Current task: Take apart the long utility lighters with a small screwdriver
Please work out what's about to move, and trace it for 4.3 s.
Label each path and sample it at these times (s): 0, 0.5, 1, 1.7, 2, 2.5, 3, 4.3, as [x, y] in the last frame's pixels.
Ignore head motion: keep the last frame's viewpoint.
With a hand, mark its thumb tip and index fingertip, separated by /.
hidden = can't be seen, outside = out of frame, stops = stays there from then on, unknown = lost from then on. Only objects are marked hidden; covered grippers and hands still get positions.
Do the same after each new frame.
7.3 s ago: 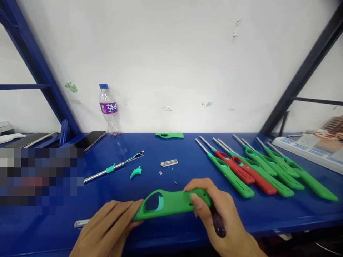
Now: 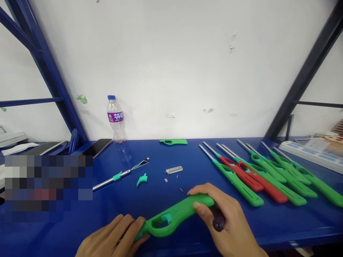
green lighter body (lower shell): [176, 215] [169, 211] [169, 222] [168, 226] [170, 223] [173, 223] [174, 221] [172, 220]
green lighter cover shell: hidden hidden hidden [172, 217] [181, 196] [200, 181] [203, 183] [203, 183]
small purple-handled screwdriver: [219, 222] [203, 223] [192, 242] [199, 238] [201, 222] [214, 196] [206, 233] [203, 224]
teal lighter trigger: hidden hidden hidden hidden [162, 223] [162, 223] [164, 218] [155, 203]
metal lighter nozzle with wires: hidden hidden hidden hidden [87, 230] [86, 230] [99, 220] [96, 217]
right hand: [194, 203]/[190, 197] [186, 209]/[178, 200] [181, 231]/[172, 211] [182, 223]/[176, 212] [189, 205]/[183, 195] [212, 188]/[202, 176] [193, 215]/[183, 211] [197, 214]/[183, 211]

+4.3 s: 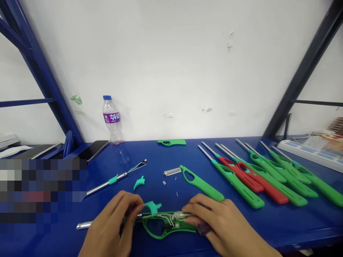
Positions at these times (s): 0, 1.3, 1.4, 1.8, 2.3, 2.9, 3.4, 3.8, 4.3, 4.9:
green lighter body (lower shell): [170, 225] [177, 240] [177, 242] [176, 237] [180, 245] stops
small purple-handled screwdriver: [203, 228] [211, 249] [211, 250] [212, 243] [215, 251] [210, 249] [208, 248] [209, 241] [206, 237] [205, 237]
teal lighter trigger: [153, 208] [141, 199] stops
clear lighter fuel tank: [185, 216] [185, 222] [185, 223] [187, 218] [185, 226] [184, 226] [184, 227] [185, 220] [185, 217] [186, 217]
metal lighter nozzle with wires: [88, 225] [112, 229] [112, 225] [113, 223] [113, 229] [114, 229] [114, 229] stops
left hand: [142, 206]/[143, 210] [155, 231]/[173, 218] [154, 230]/[173, 218] [148, 225]/[173, 207] [162, 229]/[172, 223] [150, 230]/[171, 224] [149, 232]/[170, 228] [157, 228]/[170, 224] [160, 225]/[168, 227] [160, 227]/[167, 230]
right hand: [196, 218]/[182, 215] [210, 224]/[178, 214] [211, 226]/[177, 214] [206, 221]/[181, 211] [192, 233]/[177, 214] [197, 221]/[176, 219] [200, 221]/[175, 219] [195, 221]/[176, 214] [193, 221]/[178, 213] [193, 219]/[177, 209]

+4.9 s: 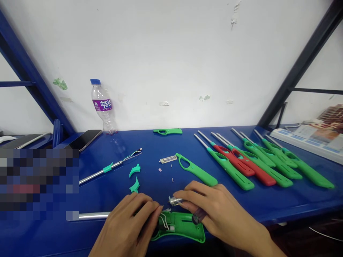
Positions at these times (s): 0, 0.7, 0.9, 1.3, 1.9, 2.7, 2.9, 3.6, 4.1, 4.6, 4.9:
green lighter body (lower shell): [174, 226] [173, 222] [172, 222] [171, 222] [168, 223] [167, 219] [167, 218] [173, 183] [200, 161] stops
green lighter cover shell: [197, 171] [197, 171] [197, 171] [197, 171] [197, 171] [197, 171] [197, 171] [197, 171] [197, 171] [196, 172] [202, 164]
small purple-handled screwdriver: [198, 217] [204, 221] [210, 241] [208, 239] [208, 238] [206, 232] [206, 233] [206, 207] [217, 181] [212, 188] [222, 182]
metal lighter nozzle with wires: [105, 215] [105, 215] [104, 216] [105, 216] [109, 217] [87, 206] [91, 175] [98, 180] stops
left hand: [155, 210]/[162, 213] [155, 207]/[163, 208] [154, 208]/[162, 209] [152, 211]/[165, 202] [124, 227]/[133, 211] [106, 206]/[119, 194] [97, 184]/[104, 169] [108, 181]/[115, 175] [109, 181]/[116, 173] stops
right hand: [187, 202]/[172, 194] [186, 208]/[177, 200] [184, 243]/[178, 220] [183, 236]/[177, 220] [181, 248]/[177, 219] [182, 234]/[177, 215] [182, 231]/[177, 215] [188, 193]/[184, 183] [204, 171]/[205, 164] [201, 177]/[198, 172] [208, 170]/[208, 166]

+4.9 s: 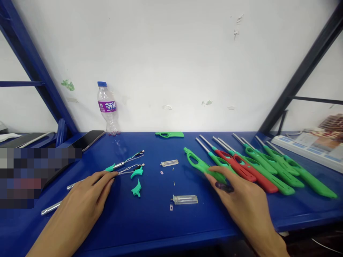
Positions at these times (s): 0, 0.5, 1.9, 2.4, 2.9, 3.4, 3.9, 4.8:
green lighter body (lower shell): [203, 166] [204, 167] [196, 166] [195, 166] [195, 166] [191, 165] [192, 165] [195, 166]
green lighter cover shell: [205, 168] [206, 184] hidden [204, 191] [201, 161] [195, 159] [196, 159] [196, 163]
small purple-handled screwdriver: [224, 187] [224, 183] [224, 180] [227, 204] [220, 171] [206, 165] stops
left hand: [114, 181]/[119, 175] [114, 182]/[119, 176] [108, 181]/[107, 171] [106, 180]/[107, 173] [106, 180]/[108, 173] stops
right hand: [210, 175]/[210, 171] [215, 174]/[210, 169] [219, 174]/[200, 161] [210, 200]/[206, 187] [215, 171]/[216, 170] [194, 173]/[195, 156] [193, 169]/[196, 157] [194, 170]/[198, 161]

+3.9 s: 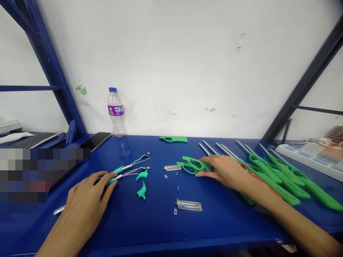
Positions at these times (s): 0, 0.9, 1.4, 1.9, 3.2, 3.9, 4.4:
green lighter body (lower shell): [195, 170] [199, 171] [198, 170] [198, 171] [197, 172] [185, 157] [178, 143]
green lighter cover shell: [199, 164] [199, 168] [198, 167] [198, 168] [197, 169] [185, 155] [178, 140]
small purple-handled screwdriver: [209, 170] [211, 169] [208, 168] [209, 168] [205, 169] [191, 154] hidden
metal lighter nozzle with wires: [111, 181] [111, 180] [111, 180] [112, 180] [135, 142] [135, 140] hidden
metal lighter nozzle with wires: [118, 170] [119, 170] [119, 169] [120, 169] [137, 139] [137, 136] hidden
left hand: [114, 181]/[116, 176] [115, 181]/[115, 175] [115, 181]/[116, 175] [115, 181]/[116, 174] [138, 147]/[137, 142] [135, 145]/[135, 139] unknown
right hand: [197, 174]/[199, 162] [198, 175]/[201, 166] [198, 172]/[199, 165] [198, 173]/[198, 165] [197, 176]/[197, 166] [185, 161]/[186, 154] [176, 145]/[181, 141]

